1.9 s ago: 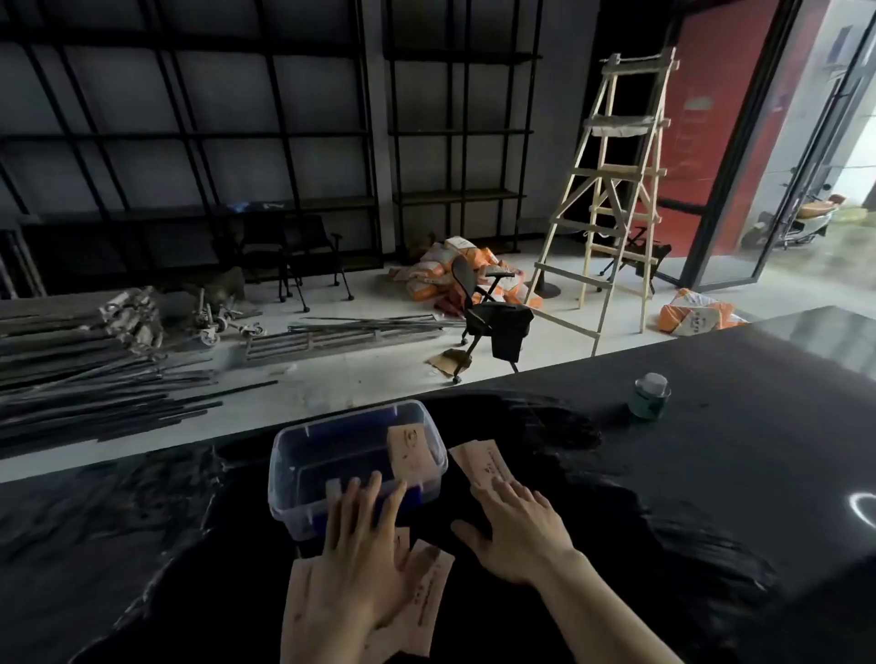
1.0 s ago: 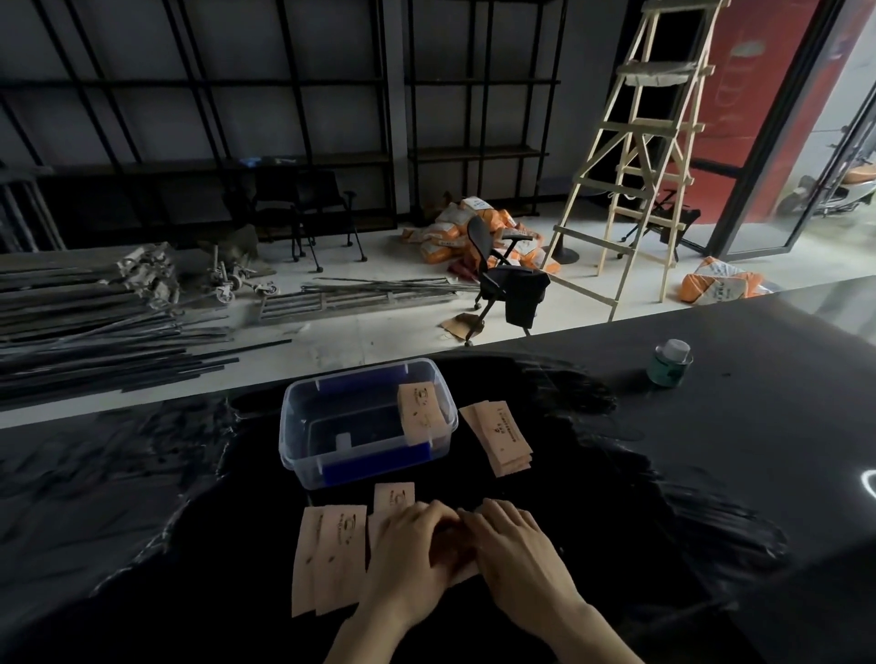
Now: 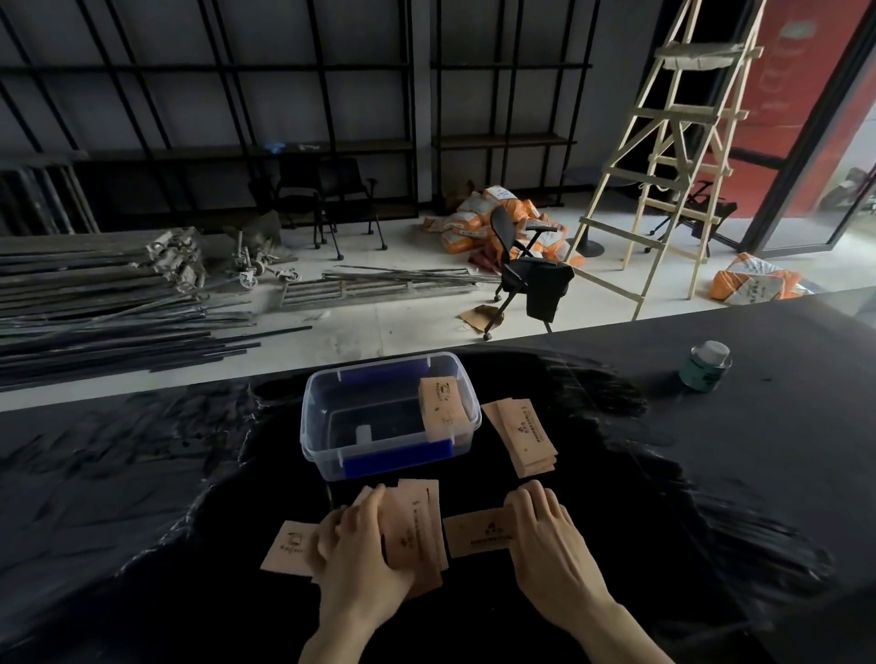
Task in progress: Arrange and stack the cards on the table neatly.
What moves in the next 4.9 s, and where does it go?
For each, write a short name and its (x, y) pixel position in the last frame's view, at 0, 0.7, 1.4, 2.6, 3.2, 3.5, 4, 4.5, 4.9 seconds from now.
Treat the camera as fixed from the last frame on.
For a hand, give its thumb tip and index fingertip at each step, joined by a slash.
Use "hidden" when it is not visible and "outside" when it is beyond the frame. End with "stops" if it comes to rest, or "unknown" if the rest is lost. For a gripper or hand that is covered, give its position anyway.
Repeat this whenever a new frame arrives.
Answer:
bunch of brown paper cards: (408, 531) (464, 519) (452, 524) (409, 523) (409, 513) (404, 511) (387, 517) (404, 509) (420, 502)
left hand: (427, 556)/(380, 478) (475, 534)/(481, 488) (421, 529)/(416, 480) (297, 530)/(265, 474) (406, 496)/(407, 470) (396, 502)/(400, 489) (338, 530)/(356, 496) (407, 529)/(411, 479) (416, 515)/(422, 465)
right hand: (505, 539)/(503, 512) (490, 548)/(485, 488) (489, 531)/(488, 504) (431, 525)/(420, 489) (421, 530)/(415, 467) (418, 530)/(408, 473) (418, 520)/(403, 485) (419, 535)/(415, 492) (428, 505)/(419, 480)

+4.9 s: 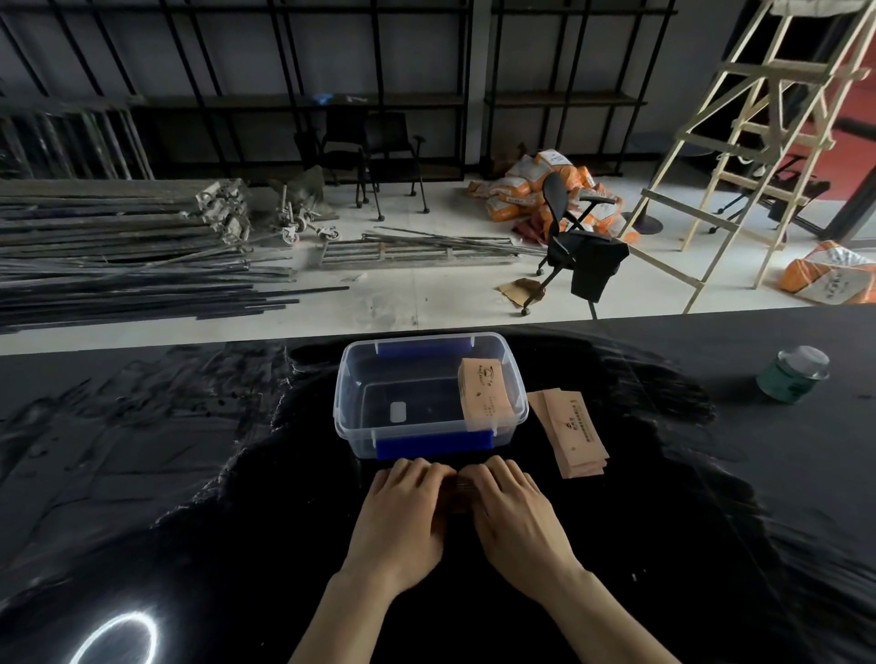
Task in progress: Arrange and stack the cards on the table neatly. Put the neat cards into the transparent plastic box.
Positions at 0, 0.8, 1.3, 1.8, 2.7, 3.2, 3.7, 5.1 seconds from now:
bunch of brown paper cards: (456, 496) (577, 413) (577, 436) (479, 463) (463, 491) hidden hidden (437, 498)
left hand: (450, 508)/(460, 456) (585, 433)/(568, 426) (570, 445)/(548, 430) (486, 485)/(461, 434) (421, 470)/(451, 481) unknown
right hand: (465, 501)/(457, 473) (587, 411)/(587, 397) (585, 439)/(583, 433) (489, 494)/(498, 448) (507, 465)/(457, 475) unknown

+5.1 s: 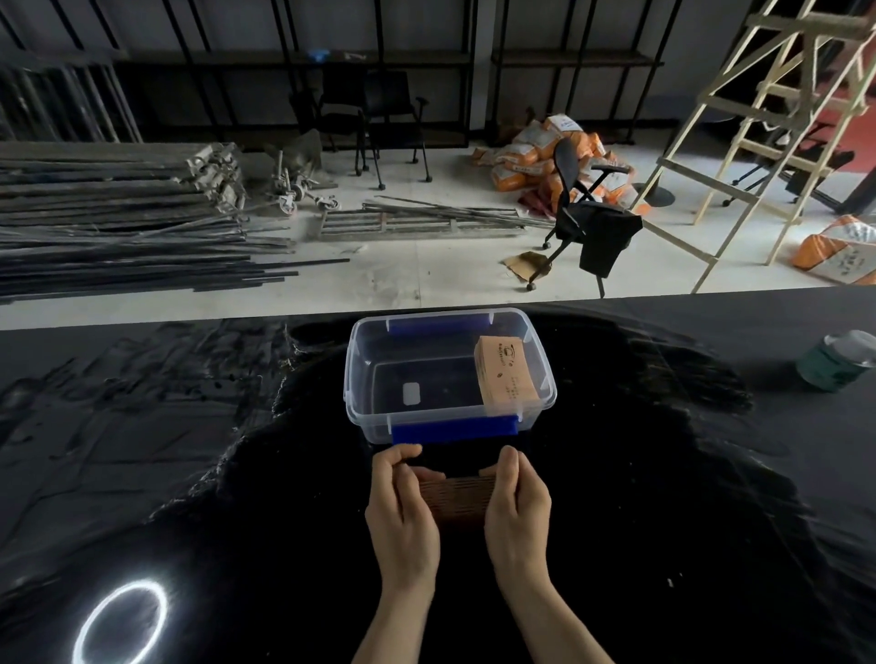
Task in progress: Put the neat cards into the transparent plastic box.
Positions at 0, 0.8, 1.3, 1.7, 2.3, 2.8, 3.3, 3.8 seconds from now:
clear plastic box with blue latches: (449, 374) (449, 374) (449, 374) (449, 374) (449, 374) (498, 389) (463, 433) (440, 429)
bunch of brown paper cards: (457, 497) (448, 488) (490, 494) (455, 443) (429, 410) (434, 409) (444, 400) (458, 423)
left hand: (399, 464)/(419, 451) (392, 467)/(413, 464) (520, 499)/(497, 444) (459, 465)/(449, 428) (430, 414)/(418, 396) (437, 398)/(425, 391) (448, 389)/(434, 388) (462, 419)/(419, 410)
right hand: (509, 445)/(483, 471) (506, 438)/(476, 467) (503, 371)/(500, 420) (454, 368)/(471, 343) (439, 423)/(441, 398) (485, 458)/(487, 408) (483, 487)/(481, 456) (555, 432)/(579, 387)

